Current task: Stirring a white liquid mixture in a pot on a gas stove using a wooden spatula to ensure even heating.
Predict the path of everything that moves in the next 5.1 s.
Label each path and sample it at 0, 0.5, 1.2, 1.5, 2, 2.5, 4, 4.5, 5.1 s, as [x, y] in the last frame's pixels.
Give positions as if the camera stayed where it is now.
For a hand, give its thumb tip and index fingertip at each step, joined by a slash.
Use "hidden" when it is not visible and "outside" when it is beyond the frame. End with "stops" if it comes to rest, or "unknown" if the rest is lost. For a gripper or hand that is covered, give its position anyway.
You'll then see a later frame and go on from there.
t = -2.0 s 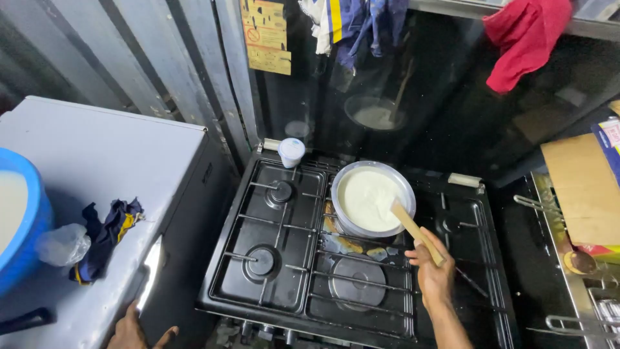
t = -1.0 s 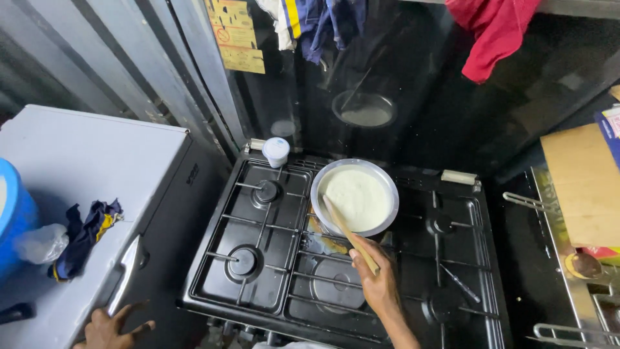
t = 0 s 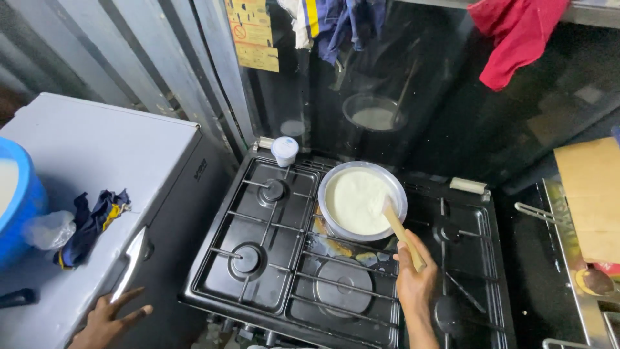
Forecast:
wooden spatula: [403, 236] [368, 232] [369, 231] [388, 230] [389, 242] [358, 242] [360, 238] [383, 232] [392, 226]
right hand: [403, 244]/[407, 233] [370, 246]/[372, 232] [371, 247]/[372, 233] [388, 245]/[391, 230] [389, 258]/[393, 241] [360, 258]/[361, 244] [362, 248]/[361, 236] [383, 249]/[386, 232] [391, 233]/[399, 224]

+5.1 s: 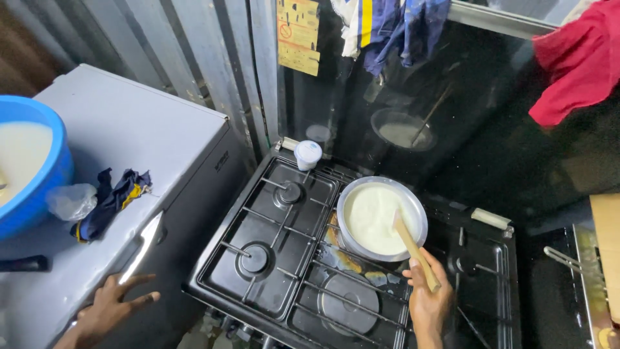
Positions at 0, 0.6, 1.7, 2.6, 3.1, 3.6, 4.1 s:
wooden spatula: [416, 251] [394, 252] [406, 248] [387, 256] [409, 245] [419, 264] [400, 249]
right hand: [415, 259]/[422, 250] [401, 267]/[398, 251] [407, 264]/[411, 250] [391, 265]/[390, 255] [410, 261]/[414, 246] [427, 266]/[422, 259] [403, 266]/[406, 252]

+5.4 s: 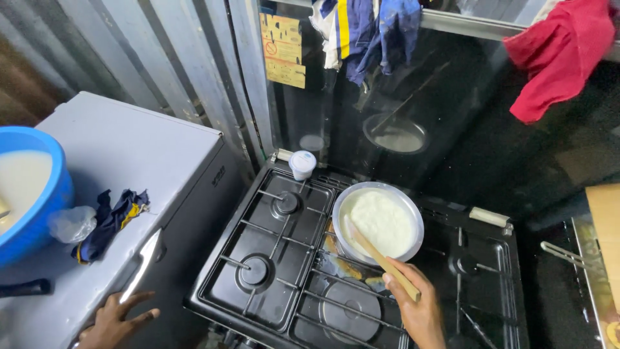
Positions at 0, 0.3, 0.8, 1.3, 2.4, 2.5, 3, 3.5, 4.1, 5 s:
wooden spatula: [382, 262] [380, 263] [394, 250] [410, 265] [417, 262] [421, 266] [380, 256] [412, 263] [384, 255] [383, 256]
right hand: [387, 276]/[385, 262] [384, 277]/[381, 262] [394, 266]/[396, 252] [409, 271]/[410, 263] [423, 267]/[423, 260] [428, 262]/[427, 265] [384, 274]/[386, 260] [411, 273]/[413, 260] [388, 275]/[387, 257] [387, 272]/[387, 260]

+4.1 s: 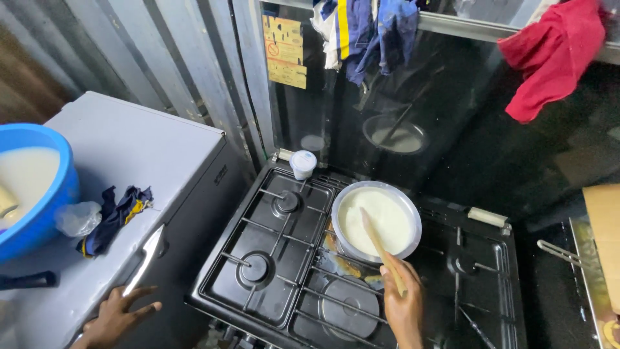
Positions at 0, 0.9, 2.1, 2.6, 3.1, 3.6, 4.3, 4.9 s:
wooden spatula: [382, 252] [380, 253] [394, 243] [379, 264] [381, 244] [424, 260] [376, 259] [377, 256]
right hand: [385, 272]/[384, 255] [385, 269]/[385, 257] [395, 259]/[402, 247] [387, 281]/[386, 267] [390, 264]/[389, 249] [432, 275]/[436, 270] [389, 270]/[383, 266] [381, 274]/[382, 258]

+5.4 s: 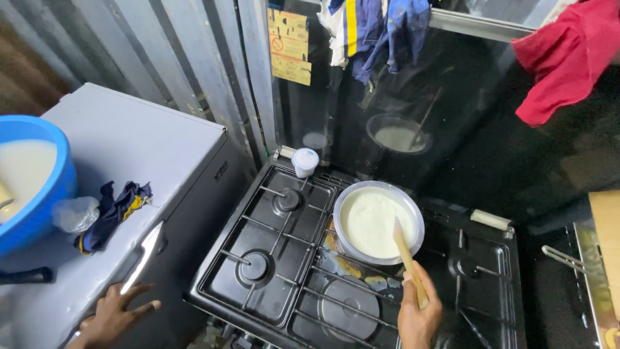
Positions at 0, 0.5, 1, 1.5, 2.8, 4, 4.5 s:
wooden spatula: [410, 264] [395, 263] [375, 262] [391, 247] [384, 266] [397, 264] [369, 263]
right hand: [408, 280]/[413, 265] [393, 279]/[398, 264] [380, 279]/[380, 263] [393, 269]/[395, 254] [390, 285]/[381, 270] [395, 279]/[397, 265] [370, 282]/[369, 266]

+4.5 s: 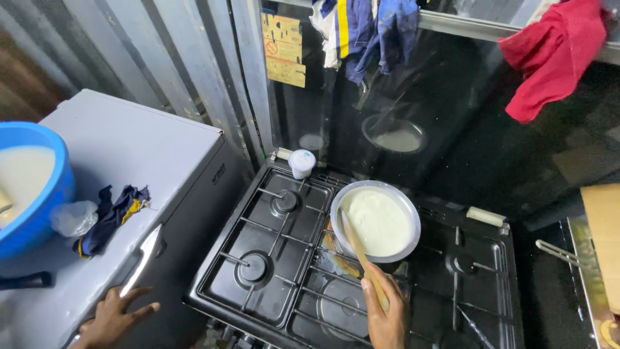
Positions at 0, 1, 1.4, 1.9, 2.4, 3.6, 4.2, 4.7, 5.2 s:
wooden spatula: [365, 262] [390, 258] [370, 254] [361, 256] [404, 252] [378, 257] [405, 261] [375, 263] [392, 254]
right hand: [366, 280]/[366, 265] [382, 276]/[387, 263] [368, 277]/[368, 265] [363, 278]/[363, 265] [405, 274]/[410, 258] [385, 281]/[376, 267] [404, 275]/[409, 266] [385, 272]/[382, 268] [418, 277]/[406, 268]

